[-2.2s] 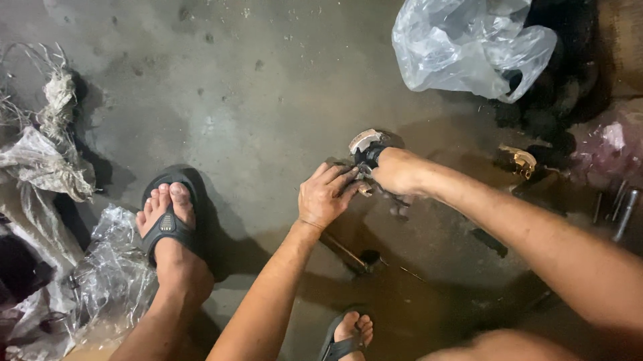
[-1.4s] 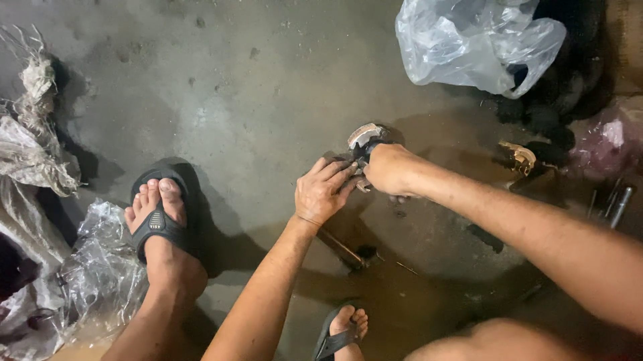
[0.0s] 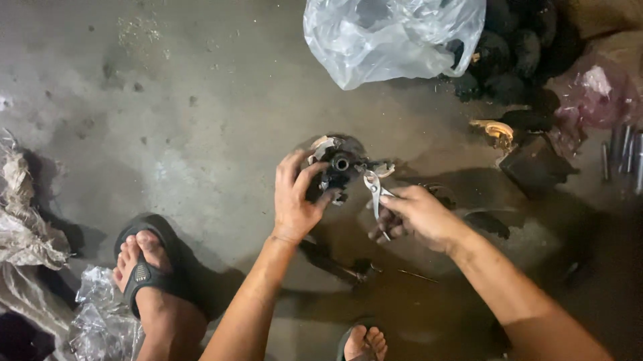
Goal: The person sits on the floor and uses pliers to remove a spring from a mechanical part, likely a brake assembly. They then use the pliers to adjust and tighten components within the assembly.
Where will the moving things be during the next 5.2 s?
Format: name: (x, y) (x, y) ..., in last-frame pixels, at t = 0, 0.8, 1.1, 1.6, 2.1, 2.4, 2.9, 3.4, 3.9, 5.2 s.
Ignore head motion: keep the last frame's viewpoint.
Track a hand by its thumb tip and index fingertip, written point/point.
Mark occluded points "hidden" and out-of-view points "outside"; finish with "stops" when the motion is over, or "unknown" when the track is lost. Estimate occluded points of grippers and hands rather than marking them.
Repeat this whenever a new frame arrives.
round centrifugal clutch assembly: (341, 166) (346, 163) (355, 168) (352, 166) (350, 166) (359, 158) (360, 156) (357, 154) (356, 154) (351, 163)
metal pliers: (378, 196) (392, 214) (383, 254) hidden hidden hidden hidden hidden hidden hidden
left hand: (331, 187)/(320, 163) (327, 183)/(313, 142) (335, 165)/(326, 133) (327, 169)/(325, 142) (326, 156)/(327, 132) (365, 166)/(361, 151) (361, 162)/(359, 150) (363, 158)/(359, 148) (360, 159)/(357, 149) (344, 202)/(322, 139)
right hand: (387, 196)/(379, 210) (395, 225)/(397, 232) (388, 259)/(394, 258) (390, 172)/(397, 178) (377, 154)/(379, 142) (376, 158)/(383, 146) (377, 157)/(387, 152) (375, 158)/(382, 151) (374, 159)/(381, 149) (349, 173)/(366, 137)

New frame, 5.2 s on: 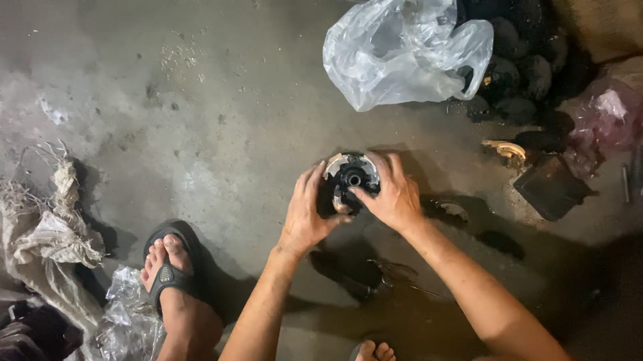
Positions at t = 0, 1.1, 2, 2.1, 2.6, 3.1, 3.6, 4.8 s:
left hand: (348, 218)/(323, 159) (329, 188)/(341, 165) (332, 182)/(327, 160) (332, 181)/(327, 159) (332, 183)/(334, 160) (334, 183)/(334, 160) (340, 200)/(326, 162) (339, 224)/(330, 162)

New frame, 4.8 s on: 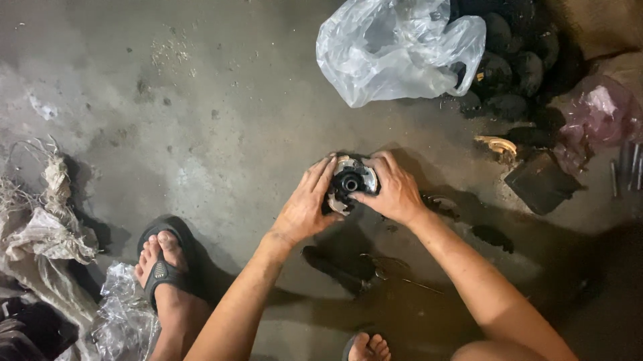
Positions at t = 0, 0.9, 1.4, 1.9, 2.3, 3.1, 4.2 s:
left hand: (339, 219)/(332, 156) (335, 222)/(333, 158) (335, 220)/(335, 181) (334, 221)/(333, 181) (335, 221)/(332, 182) (340, 218)/(331, 158) (338, 217)/(331, 163)
right hand: (355, 197)/(366, 161) (350, 204)/(366, 162) (352, 206)/(350, 194) (350, 205)/(352, 194) (353, 204)/(352, 195) (345, 221)/(355, 172) (361, 208)/(369, 169)

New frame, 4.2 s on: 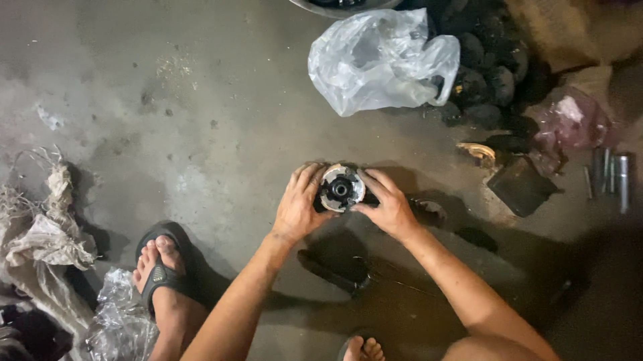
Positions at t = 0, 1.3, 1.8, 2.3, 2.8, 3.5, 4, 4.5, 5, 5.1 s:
metal pliers: hidden (385, 278) (402, 273) (412, 285) (405, 290) (399, 290) (397, 285) stops
small dark coil spring: hidden (394, 226) (392, 223) (396, 255) (395, 267) (393, 273) (392, 269) (388, 263) stops
left hand: (334, 218)/(327, 166) (395, 233)/(395, 226) (386, 226)/(389, 215) (388, 245)/(394, 236) (392, 276)/(398, 264) (391, 285)/(397, 270) (392, 283)/(396, 269) (388, 277)/(389, 265) stops
right hand: (356, 210)/(363, 173) (381, 290)/(397, 271) (394, 279)/(403, 270) (411, 301)/(406, 315) (414, 303)/(395, 308) (403, 302)/(390, 316) (399, 299)/(388, 315) stops

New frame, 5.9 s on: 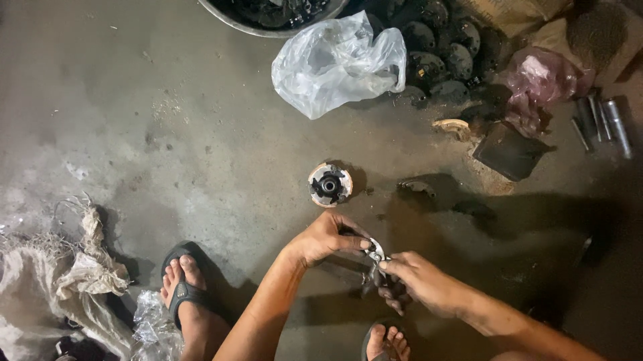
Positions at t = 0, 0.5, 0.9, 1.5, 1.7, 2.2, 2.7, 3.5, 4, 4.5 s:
metal pliers: (380, 256) (380, 256) (376, 257) (373, 257) (383, 228) (373, 222) (370, 207) (351, 208) (416, 219) (401, 240)
small dark coil spring: (364, 239) (364, 239) (360, 241) (355, 227) (353, 231) (348, 236) (329, 200) hidden hidden hidden
left hand: (365, 246)/(369, 240) (366, 246)/(369, 239) (363, 248)/(367, 244) (358, 240)/(361, 234) (354, 234)/(355, 227) (352, 238)/(349, 234) (332, 209)/(330, 203) (332, 209)/(330, 200) (368, 220)/(374, 207) (376, 223)/(373, 214)
right hand: (382, 264)/(380, 281) (381, 263)/(380, 281) (379, 265)/(379, 285) (381, 267)/(374, 275) (375, 249)/(374, 257) (365, 234)/(369, 234) (365, 219)/(363, 222) (348, 216)/(358, 217) (402, 226)/(407, 234) (409, 247)/(406, 240)

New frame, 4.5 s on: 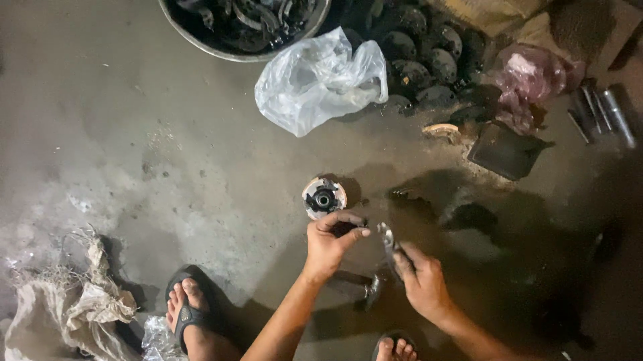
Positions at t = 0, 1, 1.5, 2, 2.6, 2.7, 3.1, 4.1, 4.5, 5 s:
metal pliers: (391, 246) (383, 264) (383, 266) (381, 266) (382, 266) (382, 266) (378, 264) (365, 267) (376, 237) (367, 242)
small dark coil spring: (363, 223) (360, 255) (359, 257) (359, 259) (359, 257) (359, 257) (358, 255) (329, 235) (346, 245) (338, 241)
left hand: (364, 230)/(361, 222) (358, 262)/(359, 248) (359, 262)/(360, 251) (356, 270)/(361, 255) (359, 266)/(360, 253) (360, 266)/(360, 253) (357, 262)/(359, 252) (340, 250)/(338, 240) (339, 249)/(339, 238) (333, 246)/(333, 236)
right hand: (399, 253)/(397, 246) (376, 273)/(368, 268) (374, 272)/(374, 269) (372, 272)/(366, 267) (375, 274)/(364, 273) (376, 274)/(365, 273) (374, 273)/(360, 271) (358, 282)/(357, 281) (354, 248)/(358, 239) (347, 244)/(351, 236)

